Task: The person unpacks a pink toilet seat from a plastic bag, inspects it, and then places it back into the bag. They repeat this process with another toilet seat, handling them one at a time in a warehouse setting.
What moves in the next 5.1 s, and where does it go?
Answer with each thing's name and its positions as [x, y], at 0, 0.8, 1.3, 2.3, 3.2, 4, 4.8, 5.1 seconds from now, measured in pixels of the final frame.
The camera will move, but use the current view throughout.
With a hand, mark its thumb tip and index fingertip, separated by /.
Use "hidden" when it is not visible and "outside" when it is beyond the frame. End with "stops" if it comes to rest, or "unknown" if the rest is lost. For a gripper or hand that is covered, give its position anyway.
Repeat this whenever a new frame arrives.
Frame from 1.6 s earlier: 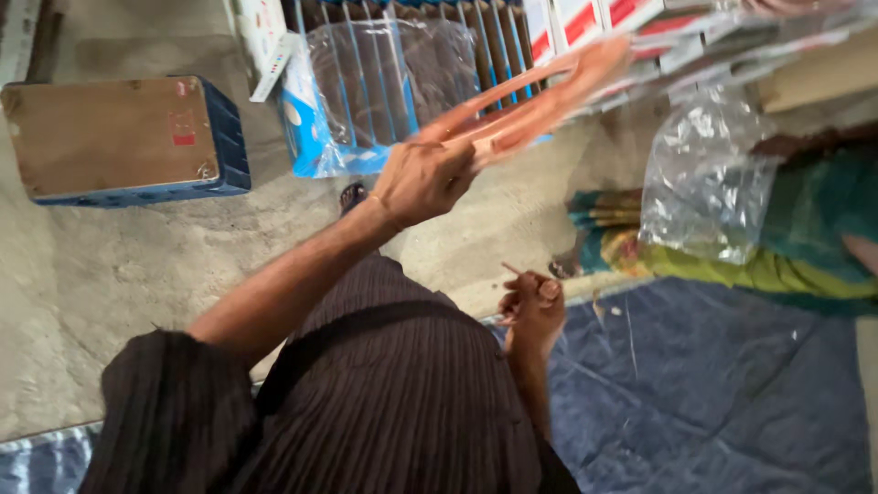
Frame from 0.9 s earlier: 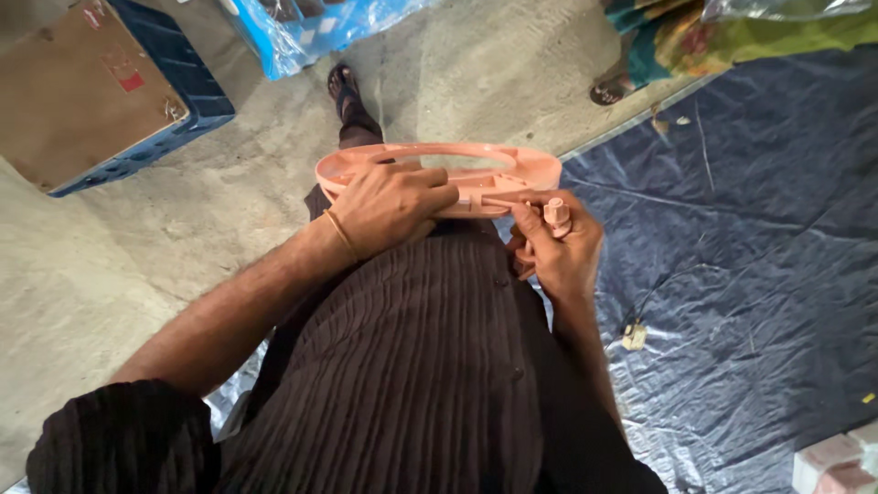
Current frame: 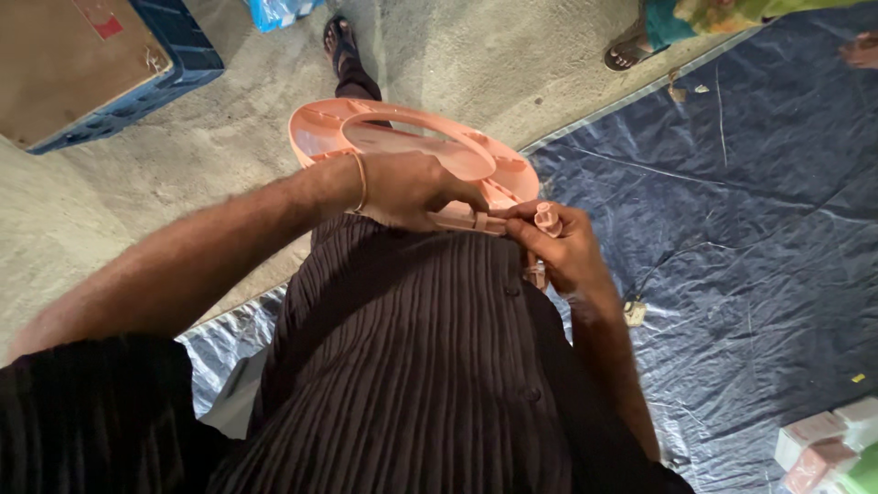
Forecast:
pink toilet seat with lid: [412, 154] [402, 152] [414, 221] [421, 164] [416, 156] [445, 99] [489, 24] [522, 34]
pink plastic hinge bolt: [546, 217] [541, 198] [540, 205] [538, 220] [521, 204] hidden outside [335, 20]
pink plastic hinge bolt: [536, 272] [540, 249] [538, 256] [533, 273] [519, 259] [577, 150] [556, 177] [558, 188]
left hand: [455, 232]/[488, 218] [458, 220]/[482, 211] [848, 297]/[831, 226] [468, 241]/[480, 221] [473, 242]/[476, 230] [475, 133]/[489, 88] outside [441, 3]/outside
right hand: [512, 225]/[503, 216] [519, 210]/[514, 211] [515, 178]/[510, 187] [507, 234]/[492, 221] [495, 221]/[492, 225] [554, 148]/[551, 137] [539, 161]/[552, 154] [554, 161]/[567, 156]

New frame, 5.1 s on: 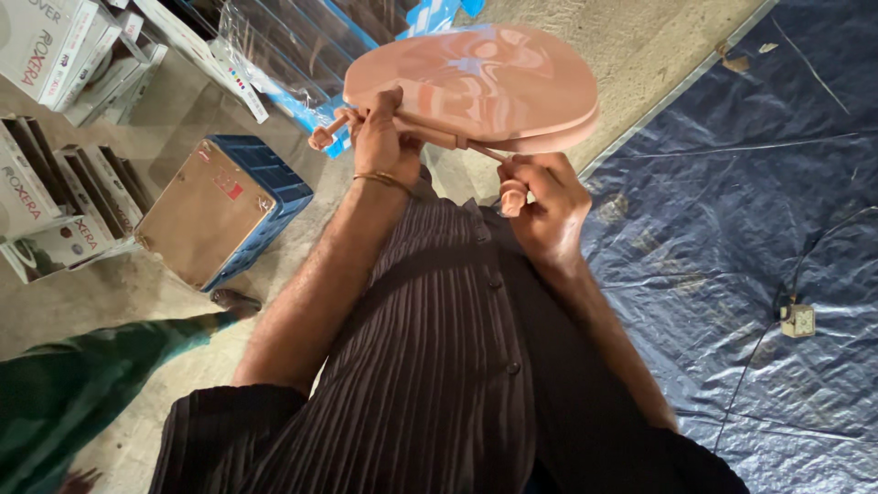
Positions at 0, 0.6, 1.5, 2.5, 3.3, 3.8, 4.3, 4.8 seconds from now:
pink toilet seat with lid: [471, 86] [426, 119] [403, 97] [455, 86] [616, 13] outside hidden hidden
pink plastic hinge bolt: [327, 133] [319, 76] [329, 38] [407, 47] outside hidden hidden hidden
pink plastic hinge bolt: [512, 195] [519, 171] [485, 177] [471, 247] [370, 149] outside hidden hidden
left hand: [395, 92]/[374, 88] [393, 74]/[360, 62] [390, 38]/[365, 32] [472, 79]/[446, 51] outside outside outside outside
right hand: [498, 174]/[508, 166] [486, 179]/[492, 175] [477, 169]/[481, 177] [450, 217]/[493, 147] [831, 68]/[787, 52] outside unknown

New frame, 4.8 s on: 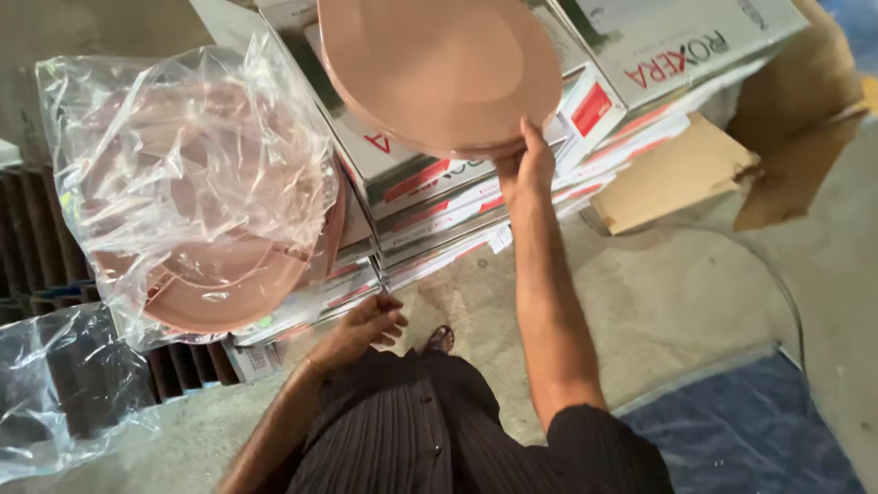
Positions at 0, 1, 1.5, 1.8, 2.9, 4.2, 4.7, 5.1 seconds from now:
pink toilet seat with lid: [439, 58] [447, 65] [490, 55] [485, 55] [489, 57] [491, 65] [497, 17] [470, 60]
left hand: [391, 313]/[399, 307] [496, 155]/[515, 126] [505, 176]/[506, 151] [478, 210]/[463, 199] [427, 182]/[425, 171] [468, 193]/[458, 183] [443, 232]/[432, 222] [433, 245]/[421, 235]
right hand: [535, 114]/[520, 103] [554, 282]/[548, 281] [555, 178]/[576, 134] [535, 140]/[522, 110] [594, 112]/[579, 104] [584, 133]/[559, 120] [569, 99]/[556, 46] [530, 164]/[522, 120]

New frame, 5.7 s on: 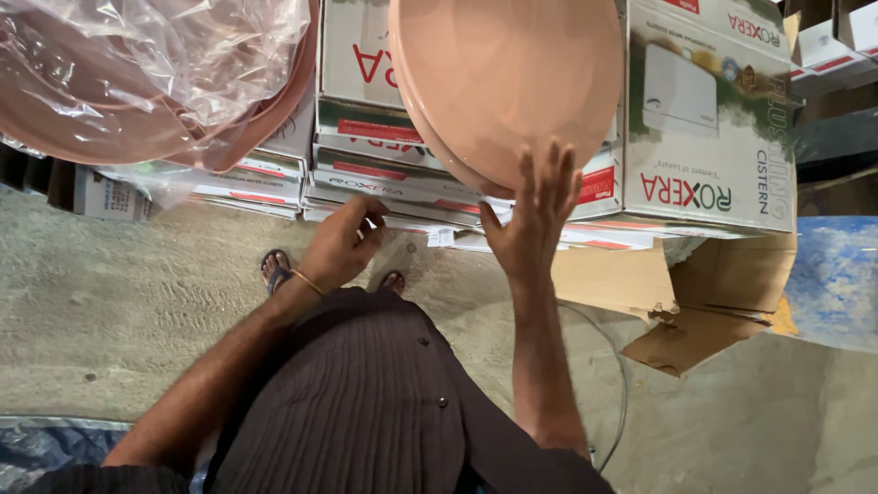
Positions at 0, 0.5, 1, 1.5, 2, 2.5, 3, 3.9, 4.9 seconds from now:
pink toilet seat with lid: [505, 75] [508, 65] [508, 59] [507, 54] [499, 57] [518, 59] [497, 74] [438, 104] [458, 77]
pink plastic hinge bolt: hidden hidden hidden hidden hidden hidden hidden [568, 4] outside
left hand: [384, 231]/[381, 212] [377, 241]/[377, 222] [363, 247]/[358, 230] [316, 260]/[309, 245] [381, 219]/[380, 205] [452, 158]/[470, 140] [434, 171]/[432, 161] [377, 195]/[342, 170] [262, 156]/[307, 125]
right hand: [484, 195]/[527, 151] [497, 187]/[497, 143] [479, 82]/[496, 25] [471, 40]/outside [516, 157]/[524, 155] [521, 184]/[563, 148] [506, 203]/[524, 186] [443, 102]/[419, 51] [650, 198]/[626, 154]

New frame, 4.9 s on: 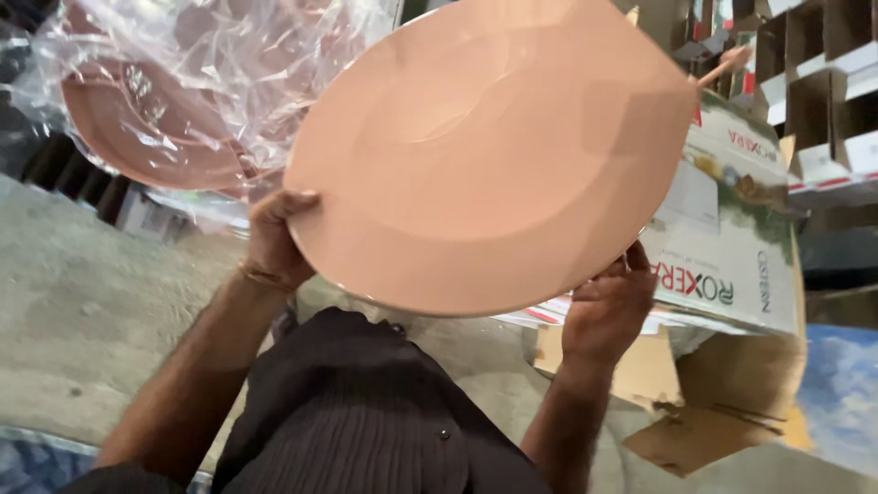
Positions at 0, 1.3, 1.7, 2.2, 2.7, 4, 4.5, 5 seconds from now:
pink toilet seat with lid: [487, 154] [496, 124] [468, 144] stops
pink plastic hinge bolt: [727, 65] [607, 52] [578, 59] [545, 68] hidden hidden hidden hidden
pink plastic hinge bolt: hidden outside outside [481, 1] hidden hidden hidden hidden
left hand: [311, 198]/[352, 177] [444, 190]/[452, 181] [355, 233]/[373, 229] [178, 460]/[184, 471] [13, 446]/[27, 444] outside outside outside
right hand: [651, 277]/[631, 236] [549, 281]/[510, 267] [553, 303]/[467, 291] [324, 355]/[330, 324] [230, 318]/[238, 321] outside outside outside

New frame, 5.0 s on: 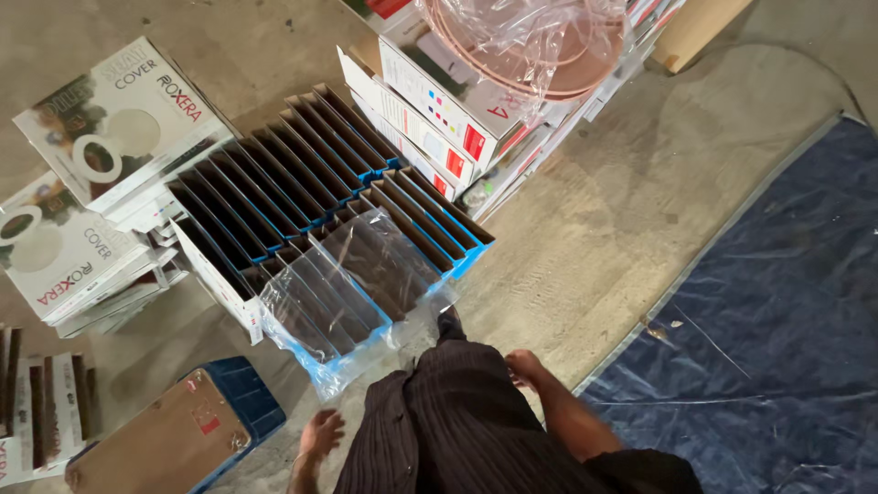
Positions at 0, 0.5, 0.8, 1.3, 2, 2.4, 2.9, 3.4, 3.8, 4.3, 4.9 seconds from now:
left hand: [353, 393]/[350, 388] [361, 397]/[362, 394] [371, 378]/[372, 376] [361, 406]/[362, 408] [368, 405]/[367, 403] [389, 418]/[386, 417] [411, 387]/[409, 386] [556, 281]/[540, 285] [708, 61]/[701, 26] outside outside
right hand: [493, 357]/[495, 364] [495, 331]/[494, 334] [488, 321]/[491, 325] [488, 313]/[490, 318] [589, 61]/[621, 15] [496, 270]/[501, 245] [589, 378]/[593, 393] [692, 277]/[687, 281] [704, 247]/[699, 254] [764, 132]/[756, 139] outside

